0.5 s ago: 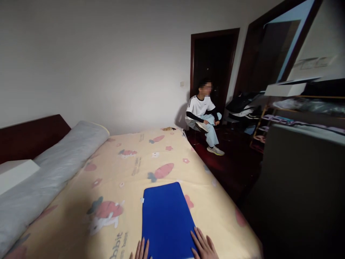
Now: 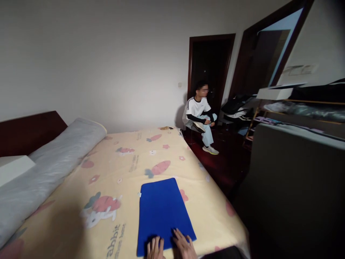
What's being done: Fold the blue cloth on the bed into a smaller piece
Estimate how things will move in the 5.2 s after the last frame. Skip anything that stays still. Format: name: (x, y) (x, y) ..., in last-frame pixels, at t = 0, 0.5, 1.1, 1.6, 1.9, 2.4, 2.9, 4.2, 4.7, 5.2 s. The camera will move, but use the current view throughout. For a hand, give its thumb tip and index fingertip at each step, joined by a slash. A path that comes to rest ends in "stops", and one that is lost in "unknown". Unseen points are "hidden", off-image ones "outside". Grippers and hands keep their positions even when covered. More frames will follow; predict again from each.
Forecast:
left hand: (162, 255)/(163, 239) (149, 257)/(152, 240) (138, 254)/(145, 246) (138, 240)/(140, 241) (136, 240)/(140, 238) (145, 238)/(145, 232) (152, 239)/(151, 229) (154, 251)/(156, 234) (147, 251)/(150, 234) (139, 243)/(141, 244)
right hand: (178, 250)/(171, 239) (188, 247)/(183, 235) (196, 238)/(191, 232) (192, 227)/(192, 229) (194, 225)/(191, 224) (194, 228)/(188, 224) (160, 258)/(157, 238) (182, 242)/(175, 227) (186, 240)/(182, 228) (188, 237)/(184, 228)

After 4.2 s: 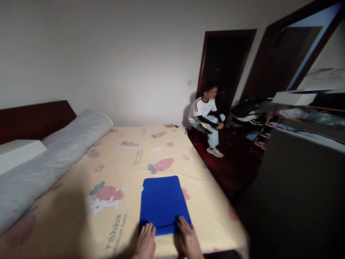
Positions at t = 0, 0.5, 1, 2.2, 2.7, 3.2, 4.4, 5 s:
left hand: (153, 243)/(155, 227) (146, 242)/(150, 226) (139, 233)/(141, 234) (166, 243)/(170, 226) (136, 243)/(147, 232) (137, 235)/(143, 234) unknown
right hand: (181, 238)/(175, 223) (185, 237)/(181, 225) (186, 234)/(183, 225) (177, 243)/(171, 230) (194, 236)/(186, 227) (192, 228)/(188, 226) (191, 233)/(184, 224) (178, 234)/(174, 228)

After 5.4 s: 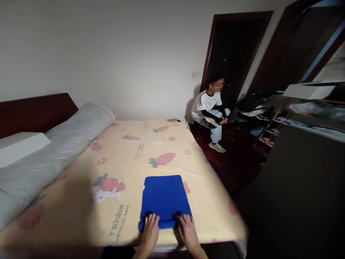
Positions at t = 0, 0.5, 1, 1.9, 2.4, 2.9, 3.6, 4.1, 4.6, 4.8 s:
left hand: (155, 225)/(159, 217) (149, 222)/(152, 215) (145, 222)/(147, 213) (147, 223)/(153, 212) (148, 233)/(154, 223) (143, 222)/(149, 219) (157, 212)/(160, 206) (159, 213)/(164, 204) (152, 212)/(156, 205) (161, 208)/(163, 198)
right hand: (180, 224)/(176, 218) (183, 218)/(181, 213) (183, 218)/(183, 208) (181, 219)/(176, 210) (186, 233)/(180, 221) (188, 219)/(182, 215) (166, 216)/(163, 207) (164, 213)/(162, 204) (179, 209)/(176, 200) (169, 207)/(168, 200)

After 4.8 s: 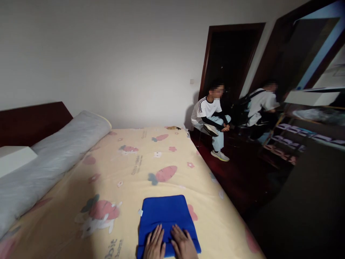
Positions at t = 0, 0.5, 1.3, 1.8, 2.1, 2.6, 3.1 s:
blue cloth: (167, 222) (168, 220) (167, 222) (167, 232) (167, 237) (167, 235) (165, 235)
left hand: (162, 243)/(164, 229) (161, 239)/(166, 225) outside/(160, 244) outside/(156, 258) outside (156, 256)/(162, 244) (149, 247)/(152, 238)
right hand: (173, 241)/(170, 230) (171, 241)/(167, 229) (187, 255)/(181, 241) outside/(186, 257) outside/(187, 252) outside/(163, 248) (177, 249)/(176, 236)

